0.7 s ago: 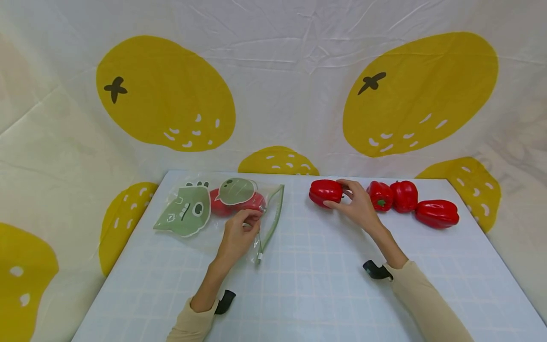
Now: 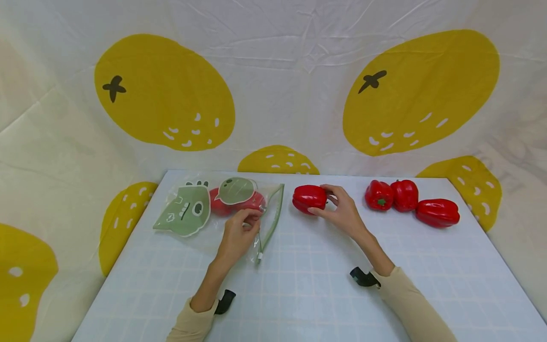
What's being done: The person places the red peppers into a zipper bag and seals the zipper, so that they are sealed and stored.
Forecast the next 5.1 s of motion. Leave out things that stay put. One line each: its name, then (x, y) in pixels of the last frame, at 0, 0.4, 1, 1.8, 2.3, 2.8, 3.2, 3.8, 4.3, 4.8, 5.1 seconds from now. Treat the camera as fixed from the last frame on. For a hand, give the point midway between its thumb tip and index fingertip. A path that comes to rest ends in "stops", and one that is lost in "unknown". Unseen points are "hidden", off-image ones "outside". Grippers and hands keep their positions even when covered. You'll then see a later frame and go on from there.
red bell pepper: (309, 199) (299, 203) (283, 208) (271, 208) (264, 208) (261, 209) (258, 209) (253, 208) (250, 206) (248, 207) (245, 209)
red bell pepper: (250, 202) (250, 202) (250, 202) (246, 201) (241, 199) (239, 199) (236, 198) (233, 196) (229, 192) stops
red bell pepper: (221, 201) (221, 201) (221, 201) (218, 200) (214, 198) (213, 197) (211, 197) (209, 196) stops
right hand: (316, 198) (305, 202) (289, 207) (274, 209) (267, 212) (265, 213) (266, 214) (262, 212) (262, 213) (263, 213) (267, 214)

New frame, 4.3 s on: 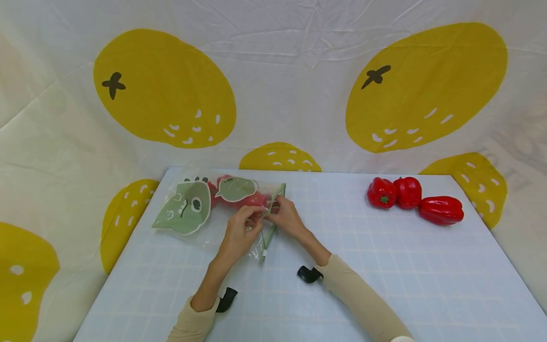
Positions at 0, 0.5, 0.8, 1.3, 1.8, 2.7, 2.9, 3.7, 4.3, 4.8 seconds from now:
right hand: (264, 211) (264, 210) (269, 211) (281, 211) (300, 205) (335, 193) (343, 190) (368, 187) (377, 190) (379, 189)

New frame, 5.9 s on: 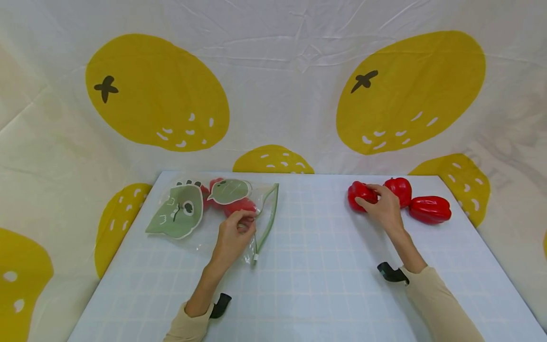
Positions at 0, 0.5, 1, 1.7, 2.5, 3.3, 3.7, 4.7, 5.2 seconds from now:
red bell pepper: (239, 209) (239, 209) (239, 209) (239, 209) (239, 209) (236, 210) (227, 213) (220, 217) (216, 219)
red bell pepper: (362, 197) (346, 199) (329, 200) (304, 206) (279, 209) (268, 209) (261, 213) (253, 211) (246, 210)
right hand: (365, 194) (350, 195) (333, 197) (308, 204) (282, 207) (271, 206) (266, 211) (262, 209) (257, 209)

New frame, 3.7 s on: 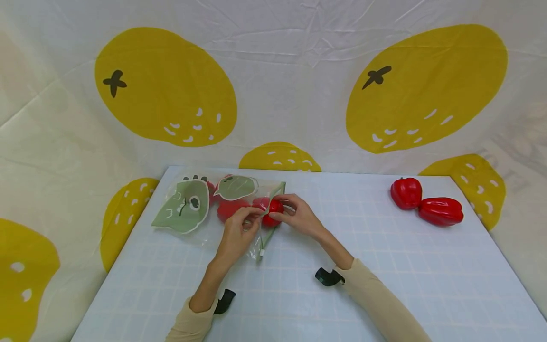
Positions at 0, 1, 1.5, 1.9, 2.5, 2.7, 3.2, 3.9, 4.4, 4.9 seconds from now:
red bell pepper: (233, 210) (226, 213) (221, 215) (218, 215) (213, 216) stops
red bell pepper: (268, 211) (259, 209) (252, 208) (247, 206) (240, 206) stops
right hand: (272, 208) (268, 207) (263, 207) (260, 206) (255, 204) (255, 205) (259, 209) (276, 207) (294, 202) (315, 198)

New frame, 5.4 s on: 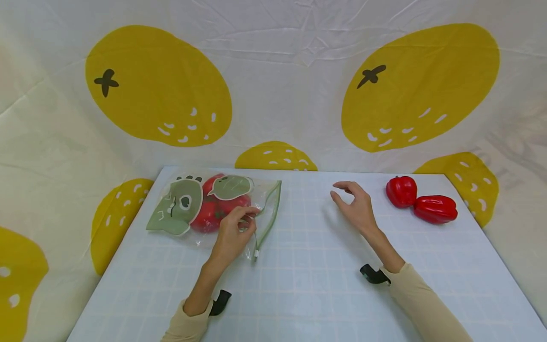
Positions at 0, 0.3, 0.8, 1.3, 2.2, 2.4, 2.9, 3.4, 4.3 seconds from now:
red bell pepper: (401, 191) (401, 191) (401, 191) (401, 191) (399, 190) (400, 190) (400, 192) (393, 192) (371, 196)
right hand: (334, 190) (348, 186) (369, 179) (385, 175) (397, 180) (399, 182) (400, 186) (396, 186) (377, 192)

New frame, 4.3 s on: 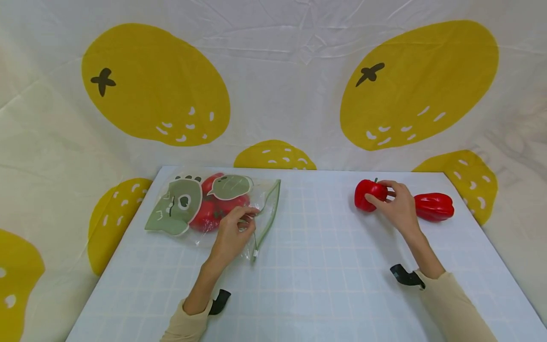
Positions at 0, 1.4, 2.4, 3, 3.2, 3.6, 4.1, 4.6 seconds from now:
red bell pepper: (204, 216) (204, 216) (204, 216) (204, 216) (204, 216) (203, 216) (198, 217) (192, 221)
red bell pepper: (233, 204) (233, 204) (233, 204) (233, 204) (233, 204) (230, 204) (221, 206) (213, 210)
red bell pepper: (370, 195) (331, 203) (292, 204) (272, 207) (264, 208) (259, 210) (249, 212) (240, 214)
right hand: (376, 190) (340, 198) (300, 200) (278, 202) (273, 203) (267, 207) (260, 211) (255, 215)

